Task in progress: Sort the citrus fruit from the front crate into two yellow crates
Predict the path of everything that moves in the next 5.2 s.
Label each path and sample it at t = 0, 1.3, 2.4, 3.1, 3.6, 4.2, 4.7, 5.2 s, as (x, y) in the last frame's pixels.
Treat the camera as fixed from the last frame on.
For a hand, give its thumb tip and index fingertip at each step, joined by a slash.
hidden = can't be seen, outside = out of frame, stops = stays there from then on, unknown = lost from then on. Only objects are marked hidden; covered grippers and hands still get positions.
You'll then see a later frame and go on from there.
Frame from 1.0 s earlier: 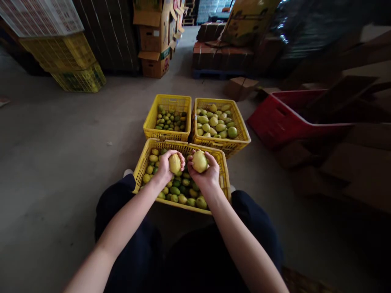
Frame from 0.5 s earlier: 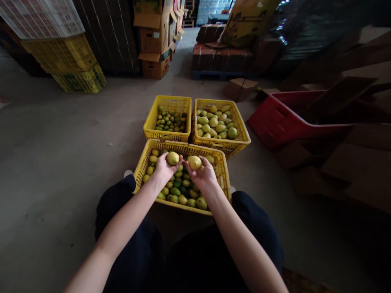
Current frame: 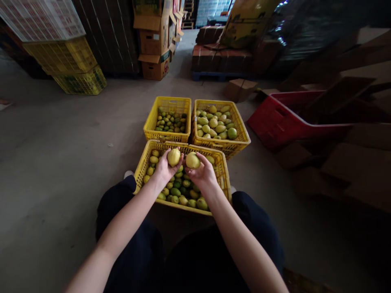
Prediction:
small yellow lemon: (174, 157) (176, 158) (175, 154) (178, 229) hidden hidden hidden hidden
large pale yellow lemon: (192, 161) (195, 161) (196, 163) (212, 166) (192, 176) hidden hidden hidden
left hand: (170, 150)/(176, 148) (177, 149)/(178, 151) (171, 147)/(180, 147) (194, 211)/(186, 209) (160, 151)/(161, 149) (164, 158)/(166, 157) (172, 184)/(165, 182) (165, 191)/(166, 184)
right hand: (195, 154)/(193, 154) (195, 151)/(194, 153) (199, 157)/(195, 155) (212, 159)/(207, 156) (192, 167)/(185, 168) (219, 144)/(218, 144) (199, 163)/(195, 160) (201, 164)/(198, 160)

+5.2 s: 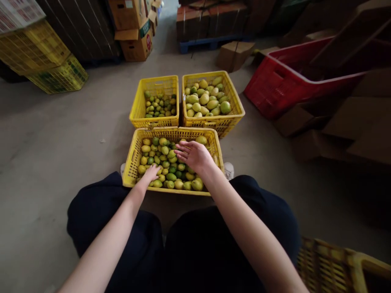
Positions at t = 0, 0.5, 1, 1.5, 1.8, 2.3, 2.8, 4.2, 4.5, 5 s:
large round yellow lemon: hidden (173, 149) (202, 162) (207, 158) (201, 157) (188, 148) (182, 143) (171, 139) stops
small yellow-green lemon: hidden hidden hidden (167, 162) (159, 134) (170, 145) (167, 140) (150, 140) (151, 143) (157, 141)
left hand: (160, 178)/(161, 171) (174, 151)/(172, 145) unknown
right hand: (185, 145)/(182, 142) (187, 147)/(185, 149) (198, 150)/(198, 150) (203, 145)/(203, 146) (199, 144)/(198, 144) (191, 135)/(188, 137) (183, 132)/(180, 133) (163, 144)/(171, 132) (164, 140)/(167, 135) (171, 129)/(169, 137)

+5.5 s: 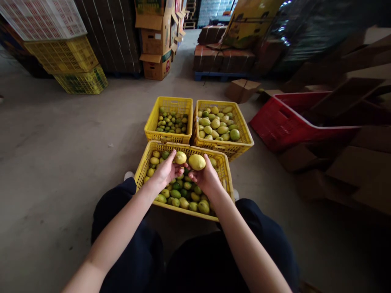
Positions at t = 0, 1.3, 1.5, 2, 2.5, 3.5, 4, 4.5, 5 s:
large round yellow lemon: (197, 162) (193, 161) (197, 154) (197, 154) (199, 153) (190, 159) (203, 165) (210, 165) (185, 186)
small yellow-green lemon: (180, 158) (181, 158) (179, 153) (181, 152) (184, 153) (177, 157) (179, 173) (183, 151) hidden
left hand: (176, 150)/(185, 158) (182, 151)/(181, 153) (187, 157)/(178, 148) (185, 157)/(182, 146) (178, 152)/(178, 147) (173, 151)/(178, 151) (183, 166)/(184, 168) (175, 155)/(177, 154) (166, 158)/(171, 157)
right hand: (202, 154)/(192, 160) (197, 151)/(190, 158) (194, 155)/(201, 150) (193, 157)/(206, 151) (204, 150)/(203, 148) (191, 159)/(193, 155) (201, 155)/(198, 157) (209, 155)/(205, 156) (182, 177)/(181, 180)

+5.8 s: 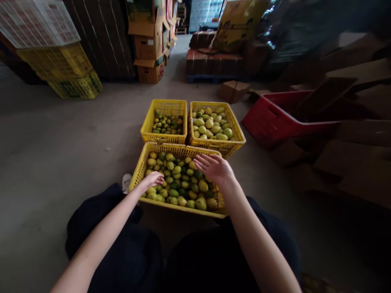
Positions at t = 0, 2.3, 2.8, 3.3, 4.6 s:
oval yellow lemon: hidden (211, 168) (198, 173) (198, 168) (189, 167)
dark green citrus fruit: hidden hidden (157, 151) (175, 171) (168, 168)
right hand: (209, 158)/(202, 153) (214, 158)/(213, 159) (202, 164)/(194, 164) (200, 157)/(193, 161) (189, 157)/(188, 163)

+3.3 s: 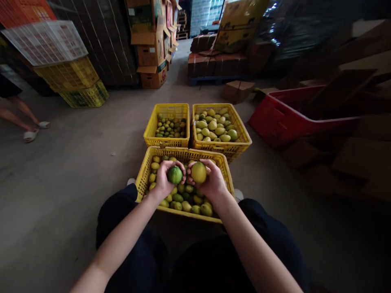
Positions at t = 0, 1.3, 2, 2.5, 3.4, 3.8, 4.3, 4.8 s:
oval yellow lemon: (199, 172) (190, 171) (187, 170) (188, 169) (195, 176) (191, 168) stops
dark green citrus fruit: (175, 175) (169, 172) (169, 165) (171, 161) (169, 175) (171, 165) (167, 171) (165, 167)
left hand: (173, 162)/(178, 167) (170, 163)/(171, 164) (164, 161)/(170, 158) (166, 157)/(171, 155) (173, 163)/(175, 171) (167, 159)/(175, 157) (166, 161)/(166, 160) (159, 159)/(164, 150)
right hand: (200, 161)/(192, 164) (190, 161)/(189, 166) (189, 162)/(185, 165) (187, 160)/(185, 164) (190, 160)/(190, 170) (193, 160)/(186, 158) (194, 160)/(193, 156) (197, 161)/(193, 155)

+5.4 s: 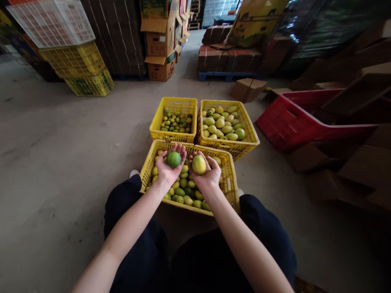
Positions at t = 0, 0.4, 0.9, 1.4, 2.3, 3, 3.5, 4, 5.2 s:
oval yellow lemon: (199, 164) (195, 160) (195, 159) (200, 164) (201, 163) (219, 163) (216, 166) hidden hidden
dark green citrus fruit: (173, 159) (174, 156) (174, 155) (177, 155) (174, 159) (185, 225) hidden hidden hidden
left hand: (168, 152)/(174, 143) (169, 152)/(174, 147) (169, 149)/(174, 147) (171, 149)/(177, 147) (169, 151)/(175, 144) (198, 215)/(198, 211) (156, 143)/(156, 142) (159, 158)/(161, 160) (171, 172)/(170, 173)
right hand: (206, 158)/(201, 151) (198, 156)/(199, 154) (198, 153)/(198, 152) (202, 151)/(198, 153) (207, 154)/(202, 150) (224, 156)/(221, 149) (216, 159)/(213, 155) unknown

